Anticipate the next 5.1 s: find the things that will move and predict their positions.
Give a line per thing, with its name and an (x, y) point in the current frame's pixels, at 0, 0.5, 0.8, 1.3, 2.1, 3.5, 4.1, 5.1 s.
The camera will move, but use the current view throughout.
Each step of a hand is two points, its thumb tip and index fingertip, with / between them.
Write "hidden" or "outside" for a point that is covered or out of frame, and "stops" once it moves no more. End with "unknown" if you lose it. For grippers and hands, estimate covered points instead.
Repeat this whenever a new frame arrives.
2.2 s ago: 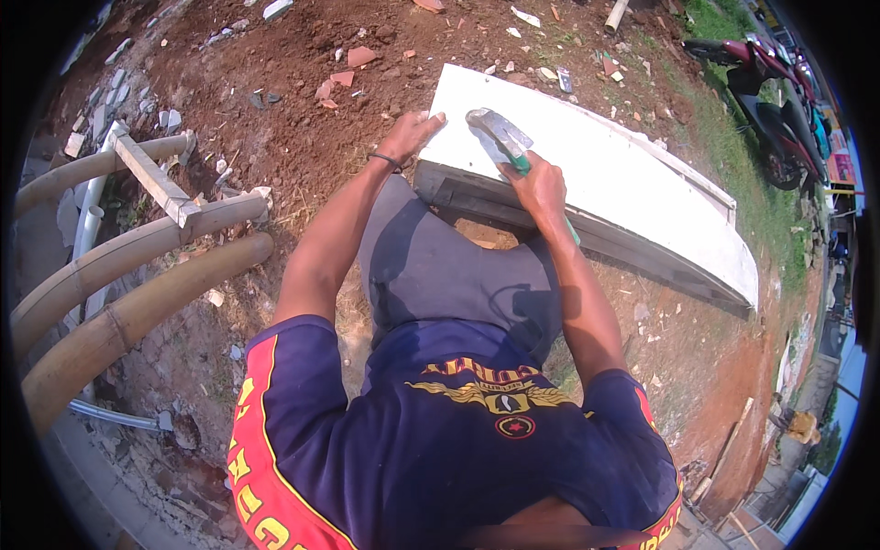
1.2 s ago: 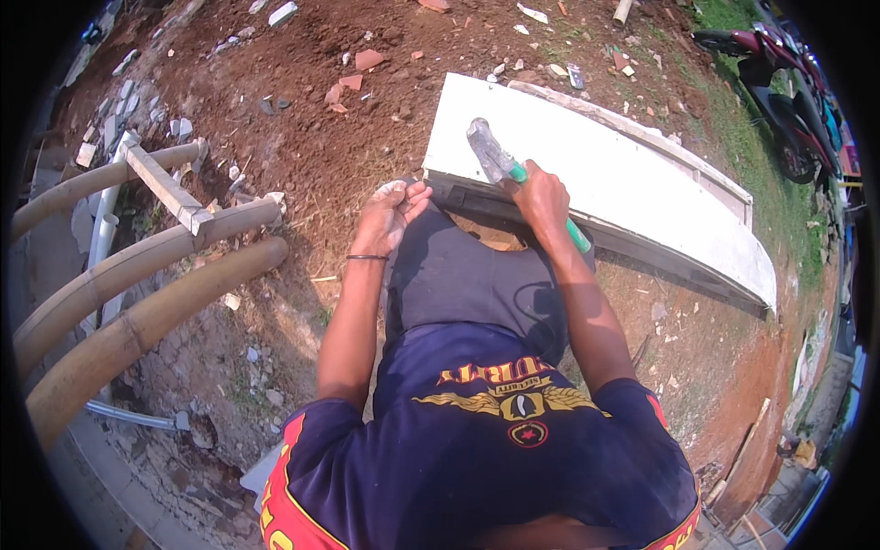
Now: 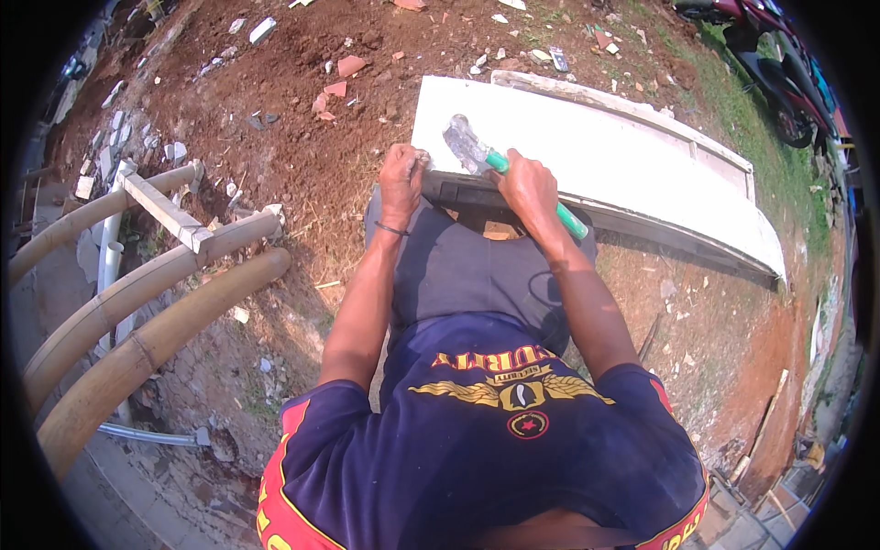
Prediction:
claw hammer with green handle: (502, 165) (502, 174) (493, 181) (488, 188) (518, 171) (484, 199) (545, 242) (611, 327)
long white wooden formwork panel: (605, 165) (605, 165) (605, 165) (605, 165) (607, 171) (597, 158) (591, 148) (600, 153)
left hand: (426, 158)/(425, 154) (430, 163)/(428, 162) (431, 166)/(428, 164) (432, 166)/(428, 161) (434, 119)/(438, 137) (444, 122)/(448, 131) (450, 122)/(450, 136) (432, 116)/(435, 135)
right hand: (494, 176)/(512, 169) (495, 182)/(512, 177) (475, 191)/(488, 172) (474, 194)/(491, 172) (505, 178)/(525, 173) (473, 207)/(484, 189) (523, 242)/(532, 227) (602, 326)/(613, 315)

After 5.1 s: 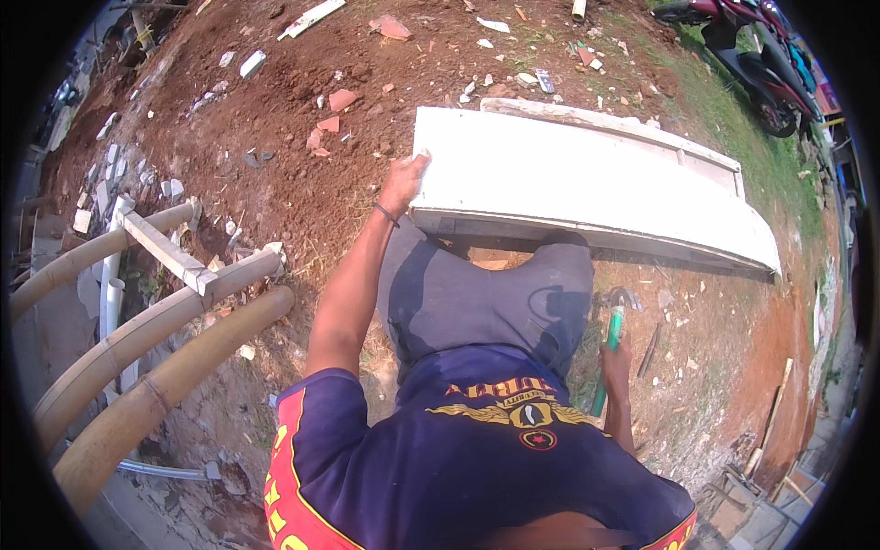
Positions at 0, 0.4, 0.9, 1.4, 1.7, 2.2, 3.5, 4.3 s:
claw hammer with green handle: (612, 344) (597, 241) (495, 152) (432, 144) (448, 145) (677, 298) (611, 336) (705, 363)
long white wooden formwork panel: (591, 179) (590, 177) (602, 176) (588, 175) (600, 188) (619, 207) (685, 250) (590, 176)
left hand: (427, 153)/(430, 170) (429, 151)/(435, 170) (432, 152)/(439, 170) (433, 152)/(439, 162) (430, 150)/(439, 162) (419, 155)/(394, 171) (467, 220)/(469, 217) (673, 292)/(672, 297)
right hand: (603, 343)/(613, 331) (607, 227)/(585, 221) (472, 161)/(486, 160) (409, 151)/(425, 164) (413, 149)/(433, 166) (658, 275)/(656, 290) (591, 310)/(585, 321) (592, 440)/(577, 449)

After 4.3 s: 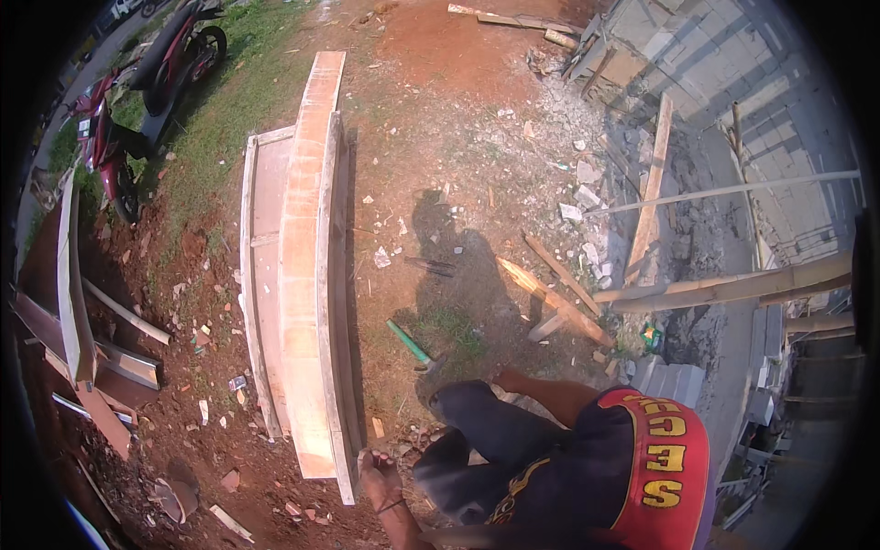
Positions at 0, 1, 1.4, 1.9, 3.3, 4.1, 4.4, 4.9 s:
left hand: (363, 450)/(365, 449) (454, 10)/(455, 10) outside outside outside outside outside outside
right hand: (486, 379)/(498, 377) (528, 114)/(532, 126) (541, 65)/(540, 75) outside outside outside outside outside

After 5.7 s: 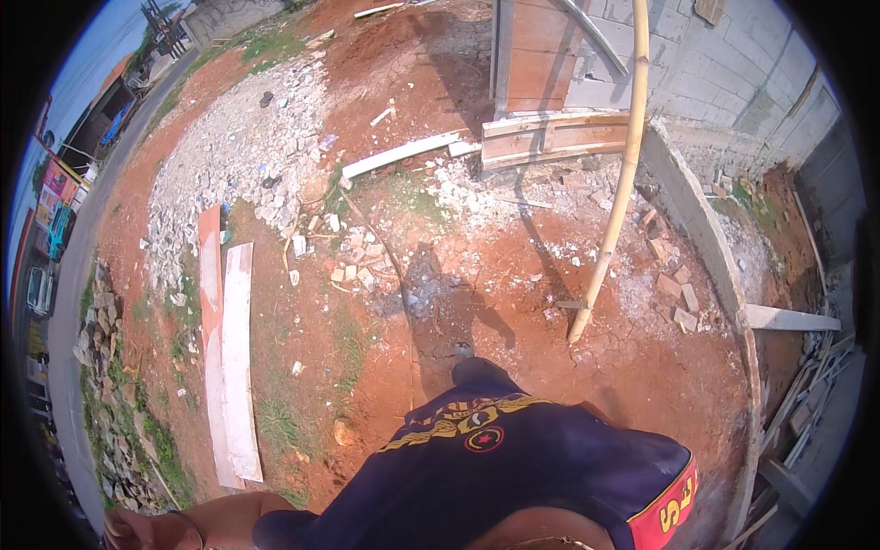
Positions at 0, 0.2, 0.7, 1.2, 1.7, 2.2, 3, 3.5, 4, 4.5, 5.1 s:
red and grey shoulder bag: hidden hidden hidden (647, 12) (647, 12) (647, 12) (659, 19) outside outside outside (413, 4)
right hand: (563, 405)/(567, 413) (507, 272)/(512, 278) (431, 130)/(437, 136) (446, 97)/(450, 104) (465, 63)/(470, 70) (561, 25)/(565, 30) outside outside outside outside (417, 2)/(420, 3)

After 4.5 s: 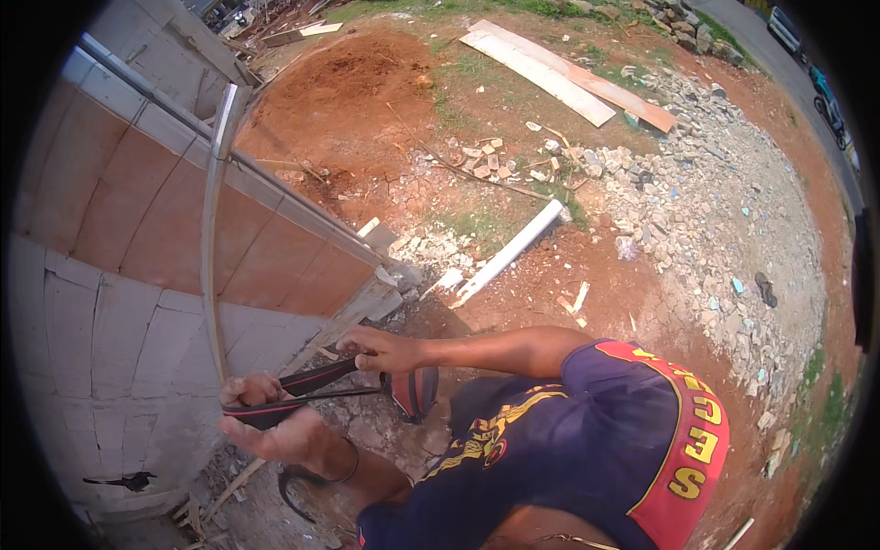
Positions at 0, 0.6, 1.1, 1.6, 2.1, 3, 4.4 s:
red and grey shoulder bag: (413, 389) (466, 209) (494, 65) outside outside outside outside
left hand: (221, 432)/(239, 397) (223, 203)/(227, 159) outside outside outside outside outside
right hand: (348, 384)/(335, 352) (458, 212)/(446, 207) (509, 61)/(500, 69) outside outside outside outside

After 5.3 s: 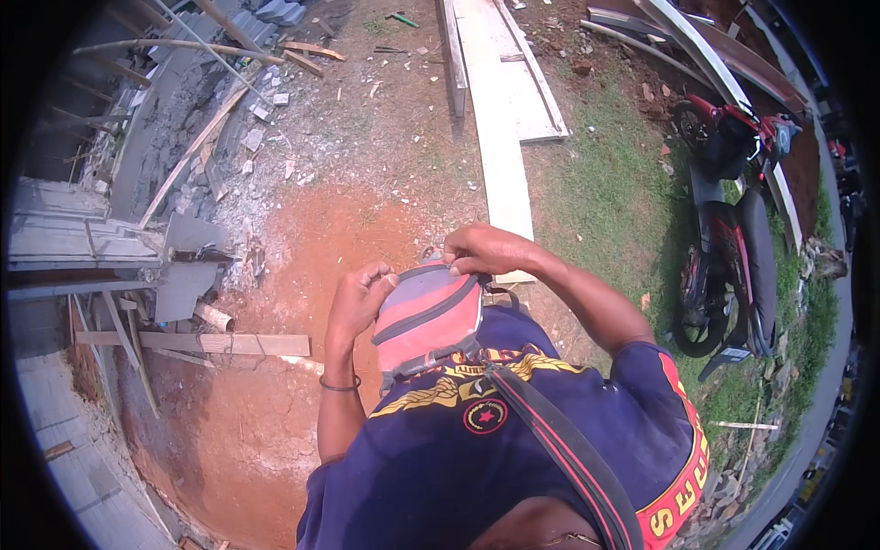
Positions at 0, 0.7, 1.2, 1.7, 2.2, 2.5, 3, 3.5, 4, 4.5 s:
red and grey shoulder bag: (428, 319) (347, 41) outside outside outside outside outside outside outside outside
left hand: (402, 288)/(400, 291) (327, 35)/(323, 40) outside outside outside outside outside outside outside outside
right hand: (460, 279)/(458, 266) (296, 44)/(300, 46) outside outside outside outside outside outside outside outside

